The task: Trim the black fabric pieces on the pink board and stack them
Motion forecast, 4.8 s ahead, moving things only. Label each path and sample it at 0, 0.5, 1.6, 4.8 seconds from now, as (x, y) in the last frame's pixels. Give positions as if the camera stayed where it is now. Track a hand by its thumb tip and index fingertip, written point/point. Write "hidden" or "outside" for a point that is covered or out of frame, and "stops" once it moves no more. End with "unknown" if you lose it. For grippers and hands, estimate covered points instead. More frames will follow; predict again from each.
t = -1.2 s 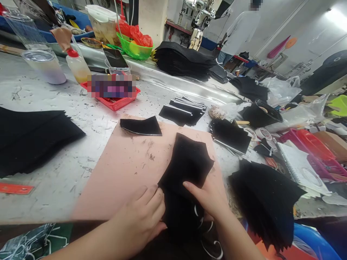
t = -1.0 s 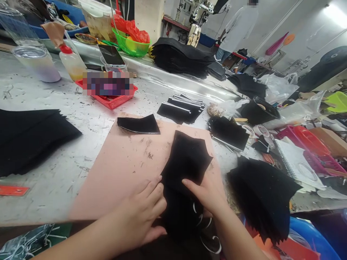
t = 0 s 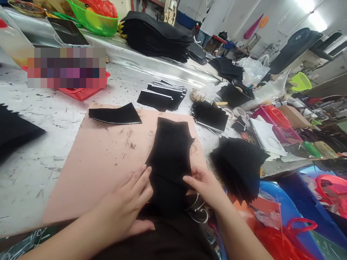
large curved black fabric piece: (170, 156) (168, 156) (166, 152) outside
black fabric piece with taped edge: (167, 198) (168, 197) (145, 183) hidden
small tapered black fabric piece: (117, 115) (117, 115) (117, 115) (166, 156)
left hand: (156, 223)/(151, 186) (160, 219)/(159, 182) (179, 224)/(184, 183) (152, 179)/(156, 180)
right hand: (181, 177)/(190, 179) (185, 176)/(192, 180) (188, 184)/(196, 183) (208, 186)/(207, 197)

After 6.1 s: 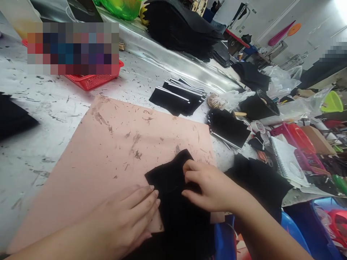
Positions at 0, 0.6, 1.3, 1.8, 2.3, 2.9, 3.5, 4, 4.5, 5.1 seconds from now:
small tapered black fabric piece: (169, 173) (167, 173) (168, 171) (168, 169) (167, 167) (180, 157) (164, 132) (164, 128) stops
large curved black fabric piece: (187, 224) (192, 220) (195, 210) (195, 207) (195, 213) (190, 197) (184, 168) stops
black fabric piece with taped edge: (168, 102) (168, 102) (168, 102) (168, 102) (168, 102) (169, 98) (174, 91) (165, 244) outside outside
left hand: (155, 225)/(163, 206) (170, 223)/(176, 208) (170, 213)/(181, 199) (170, 210)/(189, 192) (173, 191)/(186, 187) (170, 179)/(184, 169) (161, 125)/(158, 103) (168, 216)/(158, 209) (165, 221)/(166, 224) (166, 217)/(168, 224)
right hand: (183, 193)/(187, 191) (184, 187)/(189, 185) (201, 176)/(204, 176) (205, 171)/(210, 174) (206, 172)/(212, 177) (189, 116)/(186, 113) (198, 87)/(190, 86) (179, 207)/(168, 202) (173, 215)/(167, 225) (180, 217)/(168, 224)

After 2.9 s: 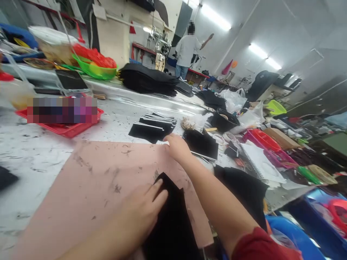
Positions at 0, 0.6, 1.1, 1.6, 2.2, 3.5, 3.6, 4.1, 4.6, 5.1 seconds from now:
small tapered black fabric piece: (166, 183) (146, 162) (145, 158) stops
large curved black fabric piece: (171, 224) (162, 194) (162, 194) (162, 194) (162, 194) (162, 194) (162, 194) (162, 194) (162, 194) (163, 199)
black fabric piece with taped edge: (146, 133) (143, 133) outside outside outside outside outside outside outside outside
left hand: (153, 209)/(167, 195) (138, 159)/(133, 142) (143, 247)/(139, 245) (143, 255)/outside (144, 251)/(149, 259) outside outside outside outside outside
right hand: (165, 144)/(163, 141) (157, 128)/(153, 127) (153, 235)/(144, 233) (149, 246)/(144, 259) (155, 246)/(145, 258) (158, 233)/(148, 245) (158, 233)/(148, 245) (177, 223)/(180, 231) unknown

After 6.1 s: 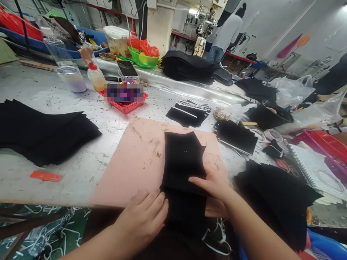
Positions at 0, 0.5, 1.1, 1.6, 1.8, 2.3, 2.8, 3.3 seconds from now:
large curved black fabric piece: (183, 169) (182, 169) (183, 167) (181, 166) (181, 166) (181, 165) (178, 165) (177, 163)
black fabric piece with taped edge: (185, 209) (185, 211) (186, 208) (188, 211) (190, 212) (194, 210) (180, 203) (167, 196)
left hand: (165, 215)/(168, 203) (160, 215)/(168, 203) (165, 216)/(169, 203) (165, 213)/(172, 201) (171, 215)/(185, 201) (178, 210)/(187, 199) (193, 232)/(200, 200) (205, 246)/(208, 205)
right hand: (189, 177)/(186, 166) (187, 178)/(184, 167) (188, 177)/(185, 165) (188, 179)/(185, 167) (189, 179)/(187, 167) (202, 180)/(199, 166) (201, 180)/(197, 168) (197, 174)/(198, 171)

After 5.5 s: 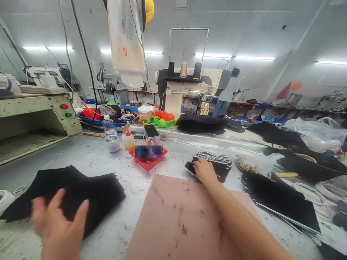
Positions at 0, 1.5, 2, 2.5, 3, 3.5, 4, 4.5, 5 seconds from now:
black fabric piece with taped edge: (196, 170) outside (172, 189) (177, 193) stops
small tapered black fabric piece: (282, 206) (282, 206) (282, 206) (275, 189) outside outside outside outside outside
left hand: (86, 198)/(65, 188) (208, 233)/(210, 242) (162, 167)/(160, 172) (154, 176)/(152, 170) outside/(219, 251) outside outside outside outside
right hand: (196, 166)/(192, 166) outside unknown

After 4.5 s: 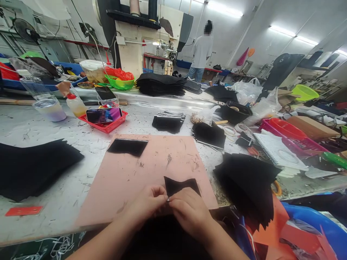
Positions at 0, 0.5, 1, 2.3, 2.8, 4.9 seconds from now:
small tapered black fabric piece: (182, 186) (186, 186) (183, 186) (174, 179) (171, 178) (174, 175)
large curved black fabric piece: (249, 183) (249, 183) (249, 183) hidden (183, 217) (185, 201)
left hand: (170, 199)/(164, 201) (168, 202)/(166, 204) (172, 194)/(165, 197) (148, 205)/(151, 212) (148, 214)/(162, 211) (167, 211)/(172, 207)
right hand: (174, 202)/(169, 206) (178, 202)/(173, 209) (208, 184)/(208, 189) unknown

